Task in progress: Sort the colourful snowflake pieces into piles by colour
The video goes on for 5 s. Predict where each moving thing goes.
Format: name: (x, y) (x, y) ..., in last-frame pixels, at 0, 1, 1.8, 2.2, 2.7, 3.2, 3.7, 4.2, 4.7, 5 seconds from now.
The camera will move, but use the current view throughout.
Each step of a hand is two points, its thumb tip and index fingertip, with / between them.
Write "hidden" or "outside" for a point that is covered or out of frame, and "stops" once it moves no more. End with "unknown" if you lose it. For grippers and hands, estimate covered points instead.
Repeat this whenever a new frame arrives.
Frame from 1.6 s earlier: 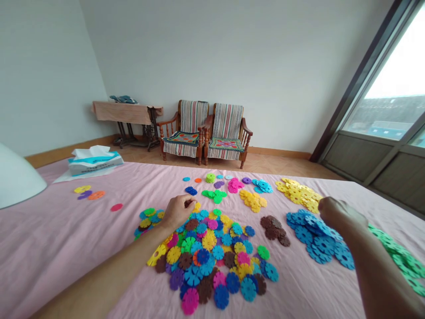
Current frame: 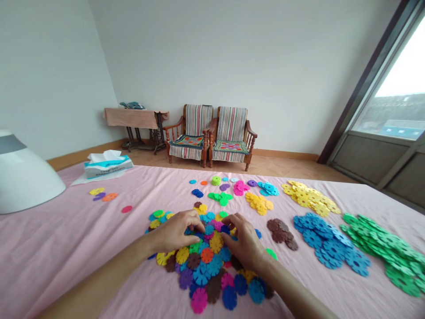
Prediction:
dark blue snowflake piece: (197, 234) hidden (190, 215) (196, 189) (196, 192) (196, 192) hidden hidden hidden hidden
dark blue snowflake piece: hidden (222, 239) (222, 239) (222, 239) (222, 239) (223, 231) (196, 189) stops
left hand: (198, 239)/(205, 236) (185, 248)/(194, 245) (193, 219)/(193, 217) (196, 182)/(194, 180) (215, 220)/(218, 220) (221, 233)/(225, 237) (198, 187)/(196, 186) (185, 204)/(190, 201) (188, 224)/(194, 224) (211, 271)/(217, 245)
right hand: (224, 234)/(221, 226) (236, 222)/(230, 221) (235, 223)/(230, 222) (235, 223)/(230, 221) (236, 223)/(230, 222) (236, 223)/(230, 222) (236, 223)/(230, 222) (213, 246)/(210, 221) (223, 271)/(217, 241) (233, 260)/(230, 234)

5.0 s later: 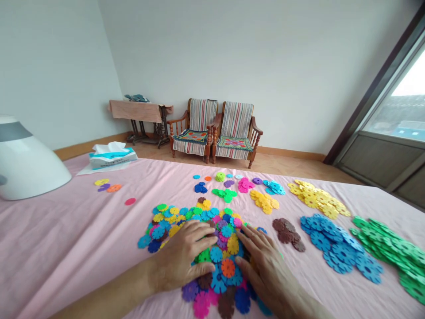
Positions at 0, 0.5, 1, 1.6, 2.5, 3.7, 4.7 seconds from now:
heap of mixed-colour snowflake pieces: (216, 254) (216, 257) (215, 255) (215, 255) (215, 255) (215, 255) (205, 243)
yellow snowflake piece: hidden hidden (238, 235) (252, 194) hidden hidden hidden
green snowflake piece: hidden (227, 211) (227, 211) (227, 211) (227, 211) (229, 192) hidden
left hand: (216, 268)/(222, 242) (206, 237)/(206, 239) (207, 240)/(215, 228) (203, 231)/(207, 228) (202, 231)/(205, 234) (201, 230)/(205, 233) outside/(299, 296)
right hand: (238, 258)/(235, 231) (243, 233)/(236, 231) (242, 228)/(237, 232) (256, 193)/(254, 195) (255, 215)/(251, 216) (234, 193)/(233, 194) (280, 216)/(277, 217)

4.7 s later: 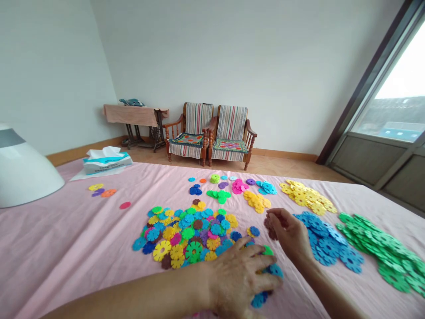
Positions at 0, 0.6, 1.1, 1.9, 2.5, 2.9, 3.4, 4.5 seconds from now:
heap of mixed-colour snowflake pieces: (199, 244) (190, 240) (182, 237) (173, 243) (177, 243) (174, 244) (174, 229) (182, 232)
left hand: outside/(286, 288) (214, 263)/(227, 257) outside/(213, 306) (201, 205)/(204, 201) (204, 210)/(208, 209) (198, 215)/(203, 213) (198, 275)/(206, 270) (200, 239)/(205, 239)
right hand: (271, 215)/(268, 216) (264, 222)/(261, 223) (251, 246)/(240, 233) (196, 237)/(203, 213) (251, 287)/(234, 254) (221, 247)/(210, 246) (235, 239)/(233, 235) (228, 229)/(232, 227)

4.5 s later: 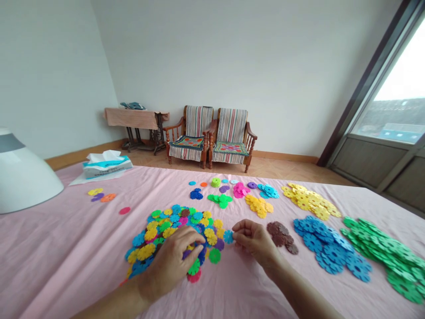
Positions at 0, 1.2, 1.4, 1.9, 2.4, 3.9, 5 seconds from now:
light blue snowflake piece: (228, 237) (185, 178) (191, 181) (193, 183) hidden (191, 183) (191, 183)
left hand: (201, 246)/(207, 246) (190, 177)/(188, 176) (191, 178)/(188, 177) (192, 180)/(190, 178) unknown
right hand: (230, 235)/(234, 233) (226, 233)/(224, 240) (225, 235)/(223, 241) (224, 236)/(222, 242) (223, 237)/(221, 243) (227, 240)/(222, 241) (224, 239)/(218, 242)

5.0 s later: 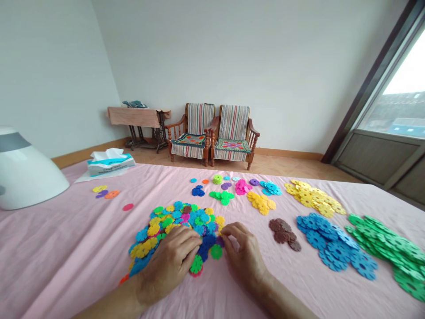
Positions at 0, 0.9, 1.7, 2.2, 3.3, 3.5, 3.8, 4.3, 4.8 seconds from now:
yellow snowflake piece: (220, 235) (271, 207) hidden hidden hidden hidden hidden hidden hidden
yellow snowflake piece: hidden (225, 242) (240, 217) hidden hidden hidden hidden hidden hidden
yellow snowflake piece: hidden (222, 229) (222, 229) (222, 229) (262, 206) hidden hidden hidden hidden
yellow snowflake piece: (220, 221) (220, 221) (220, 221) (220, 221) (220, 221) (220, 221) (219, 220) (240, 208) hidden
left hand: (198, 246)/(206, 249) (202, 257)/(210, 257) stops
right hand: (226, 236)/(220, 239) (264, 202)/(260, 199) (244, 219)/(240, 223) (254, 212)/(249, 209) (262, 208)/(257, 205) (237, 216)/(231, 215) (221, 222)/(218, 218) (245, 208)/(243, 210) (232, 209)/(227, 207)

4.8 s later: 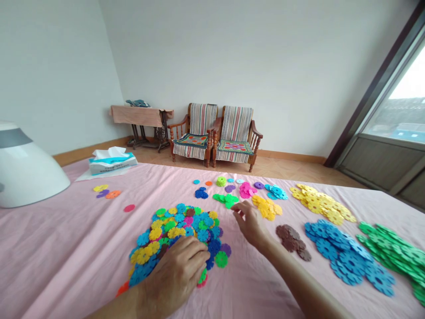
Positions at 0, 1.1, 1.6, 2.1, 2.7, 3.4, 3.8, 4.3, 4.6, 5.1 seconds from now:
yellow snowflake piece: (213, 214) (263, 204) (273, 203) hidden hidden hidden hidden hidden hidden hidden
yellow snowflake piece: hidden hidden hidden hidden (213, 223) (269, 204) hidden hidden hidden hidden
green snowflake piece: hidden hidden hidden hidden hidden (214, 223) (214, 223) (215, 221) (227, 206) (226, 202)
right hand: (238, 213)/(232, 211) (265, 204)/(262, 205) (276, 203)/(272, 203) (233, 212)/(228, 213) (214, 229)/(213, 221) (264, 201)/(262, 202) (240, 210)/(235, 208) (221, 225)/(216, 220) (232, 208)/(230, 208) (226, 208)/(222, 207)

